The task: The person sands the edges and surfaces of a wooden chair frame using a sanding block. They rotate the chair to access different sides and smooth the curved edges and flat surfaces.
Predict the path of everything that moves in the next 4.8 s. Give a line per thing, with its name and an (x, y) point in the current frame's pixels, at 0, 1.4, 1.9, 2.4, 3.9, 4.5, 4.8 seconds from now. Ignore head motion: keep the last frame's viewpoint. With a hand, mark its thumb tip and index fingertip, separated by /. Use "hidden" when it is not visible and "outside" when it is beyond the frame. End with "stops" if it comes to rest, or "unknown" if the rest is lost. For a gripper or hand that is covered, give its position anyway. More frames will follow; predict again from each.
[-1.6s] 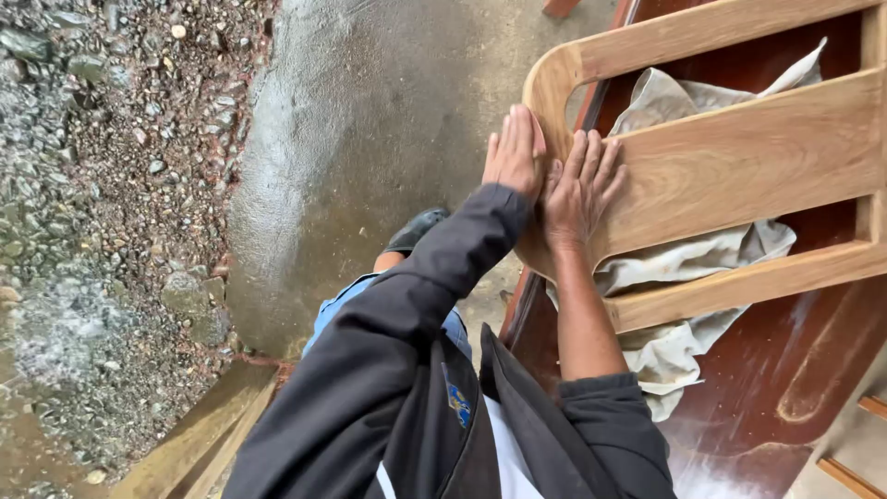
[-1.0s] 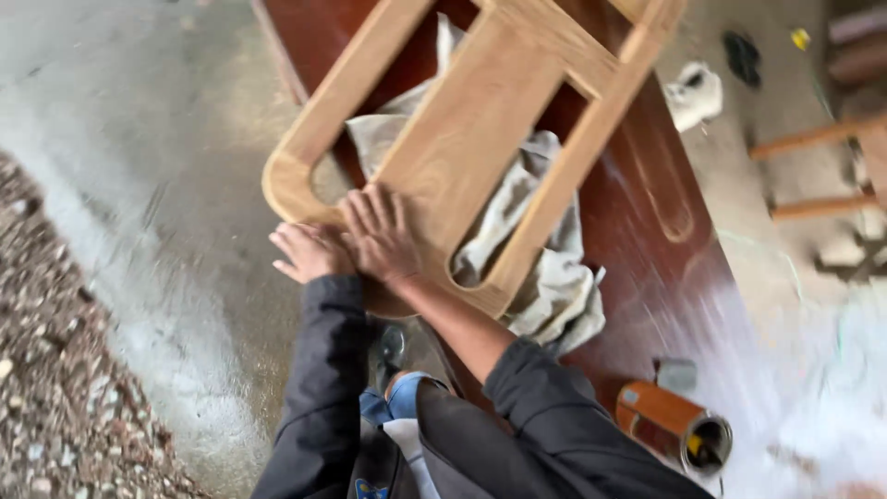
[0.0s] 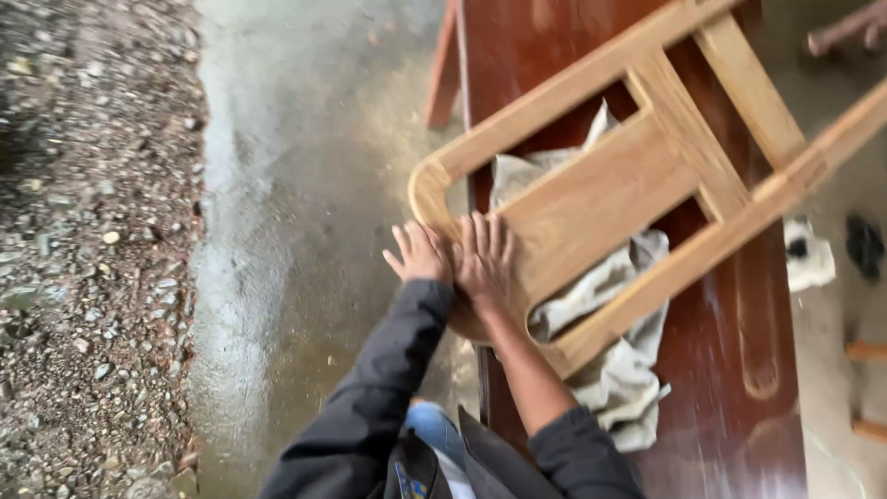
small folded piece of sandpaper: (435, 243) (435, 238) (444, 252) (427, 207) (431, 171) (436, 167) (441, 162)
left hand: (435, 237)/(416, 224) (445, 241)/(418, 222) (458, 269)/(428, 239) (441, 214)/(409, 193) (438, 178)/(420, 157) (443, 173)/(433, 156) (446, 172)/(436, 149)
right hand: (453, 245)/(465, 218) (450, 249)/(464, 220) (449, 249)/(463, 219) (448, 245)/(464, 216) (440, 225)/(456, 207) stops

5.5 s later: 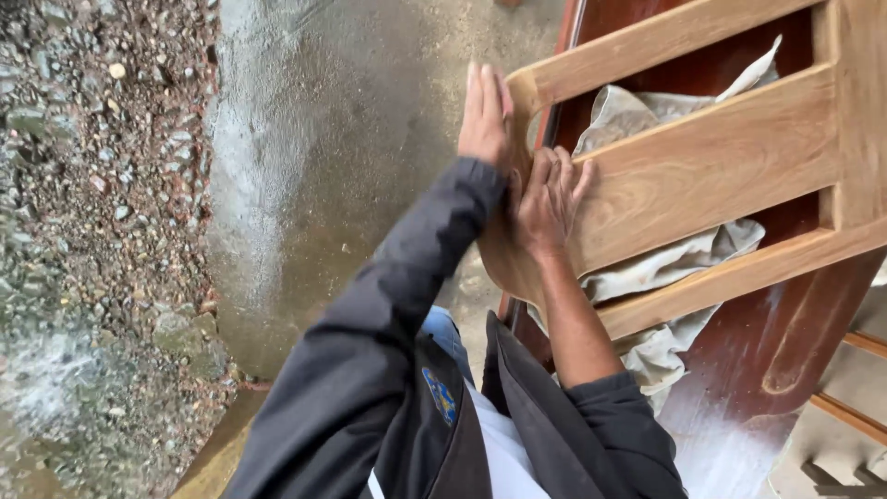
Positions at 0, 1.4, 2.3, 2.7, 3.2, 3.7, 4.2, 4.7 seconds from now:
small folded piece of sandpaper: (504, 97) (472, 130) (470, 137) (493, 94) (494, 97) (493, 145) (516, 78) (483, 202)
left hand: (505, 102)/(484, 67) (478, 134)/(470, 97) (470, 140)/(466, 108) (497, 100)/(500, 61) (499, 101)/(497, 68) (500, 152)/(492, 115) (528, 79)/(530, 62) (486, 218)/(479, 182)

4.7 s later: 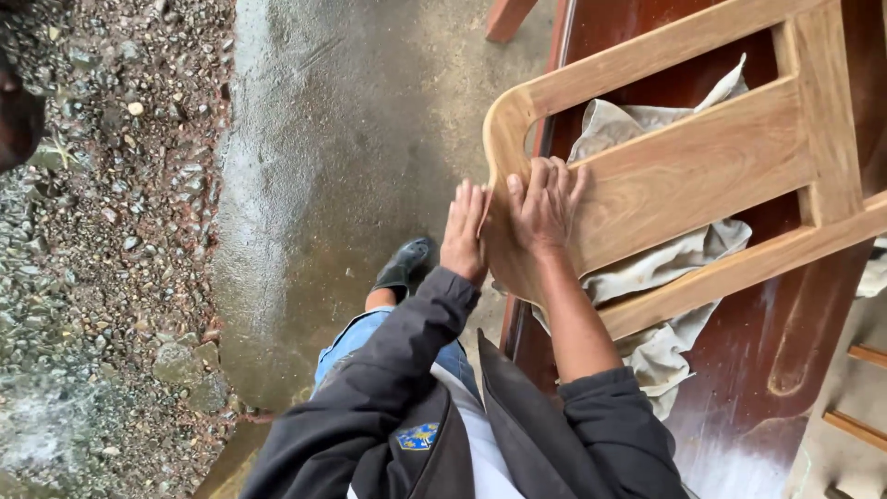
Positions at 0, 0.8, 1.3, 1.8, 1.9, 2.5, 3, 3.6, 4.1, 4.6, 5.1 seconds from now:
small folded piece of sandpaper: (484, 208) (491, 148) (502, 119) (525, 86) (517, 97) (471, 168) (475, 179) (488, 211) (506, 189) (508, 181) (507, 188)
left hand: (488, 223)/(479, 189) (502, 159)/(486, 127) (504, 141)/(498, 100) (526, 91)/(520, 61) (490, 67)/(488, 42) (471, 171)/(461, 145) (466, 179)/(466, 161) (498, 214)/(488, 188) (512, 195)/(496, 166) (515, 192)/(505, 159) (519, 200)/(506, 169)
right hand: (510, 180)/(533, 164) (516, 173)/(531, 159) (519, 170)/(532, 157) (519, 170)/(530, 160) (518, 173)/(529, 160) (510, 175)/(527, 135) (482, 127)/(484, 82) (517, 203)/(533, 165) stops

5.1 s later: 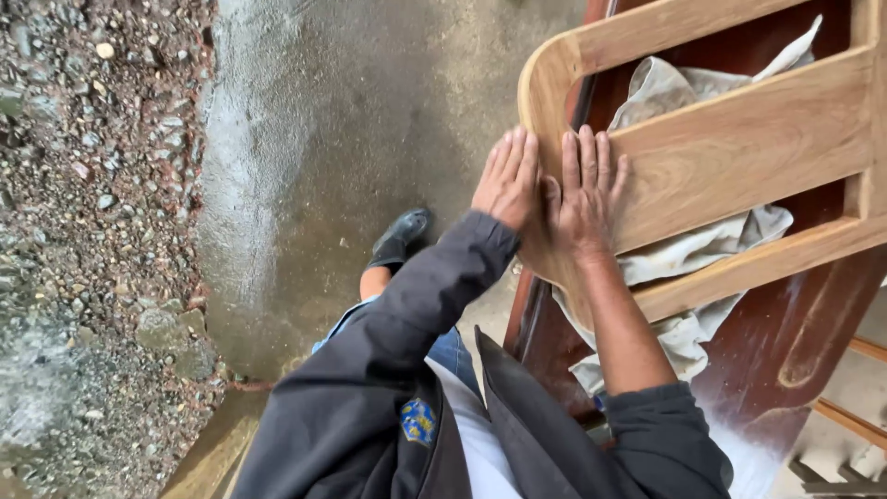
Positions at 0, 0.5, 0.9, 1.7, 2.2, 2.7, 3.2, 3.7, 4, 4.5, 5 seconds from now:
small folded piece of sandpaper: (532, 159) (526, 168) (491, 134) (513, 160) (531, 140) (540, 137) (542, 74) (530, 147) (524, 150) (528, 129) (533, 52)
left hand: (544, 174)/(533, 137) (535, 179)/(527, 145) (474, 120)/(484, 106) (515, 182)/(511, 150) (534, 156)/(530, 125) (533, 160)/(529, 132) (542, 91)/(544, 64) (528, 164)/(524, 137) (525, 168)/(524, 140) (529, 145)/(525, 122) (531, 57)/(537, 43)

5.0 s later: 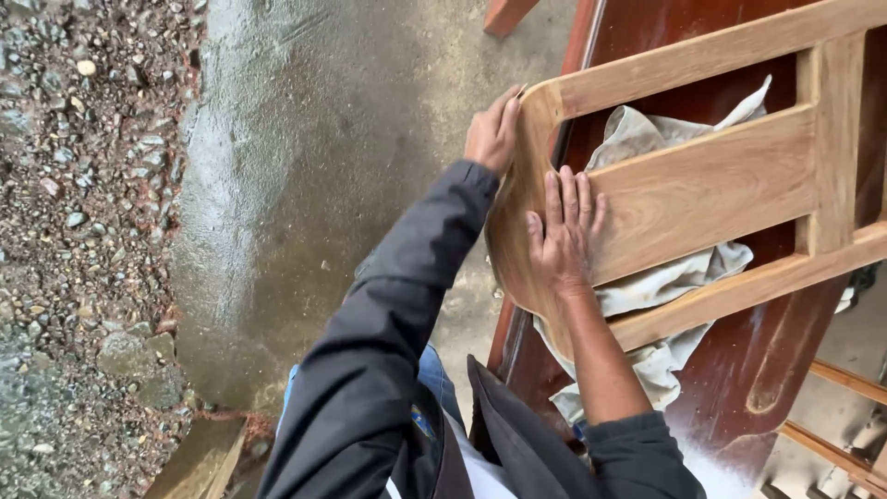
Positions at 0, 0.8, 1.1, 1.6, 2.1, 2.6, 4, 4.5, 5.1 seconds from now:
small folded piece of sandpaper: (517, 97) (504, 195) (508, 188) (490, 226) (455, 245) (563, 187) (523, 276) (521, 261) (529, 278)
left hand: (516, 102)/(521, 88) (504, 212)/(506, 187) (513, 202)/(515, 177) (495, 240)/(492, 214) (453, 256)/(454, 243) (532, 204)/(529, 191) (547, 255)/(570, 281) (571, 291)/(601, 302) (578, 295)/(608, 305)
right hand: (529, 214)/(550, 174) (530, 216)/(552, 176) (530, 216)/(552, 176) (530, 214)/(551, 175) (538, 216)/(560, 178) (620, 184)/(582, 172) (543, 278)/(520, 283) (533, 256)/(518, 273) (537, 273)/(522, 285)

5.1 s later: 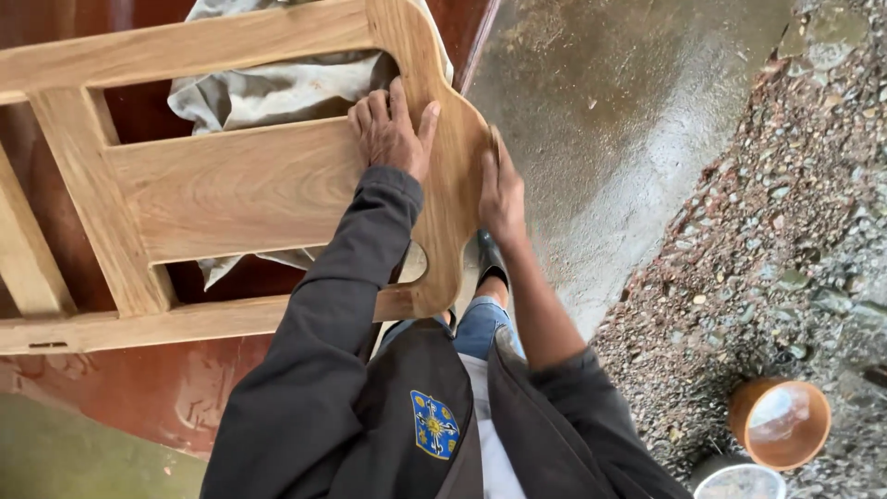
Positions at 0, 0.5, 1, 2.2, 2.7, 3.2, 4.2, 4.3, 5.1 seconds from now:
small folded piece of sandpaper: (492, 143) (484, 228) (494, 206) (479, 140) (481, 163) (480, 187) (463, 172) (463, 138) (473, 176)
left hand: (434, 105)/(396, 81) (435, 101)/(398, 76) (434, 103)/(396, 78) (433, 102)/(396, 78) (431, 111)/(396, 88) (446, 183)/(415, 153) (434, 183)/(420, 160) stops
right hand: (490, 154)/(494, 130) (466, 237)/(493, 214) (488, 208)/(502, 191) (474, 155)/(496, 123) (478, 183)/(494, 152) (478, 204)/(480, 179) (463, 183)/(470, 157) (458, 163)/(461, 139) (462, 183)/(461, 180)

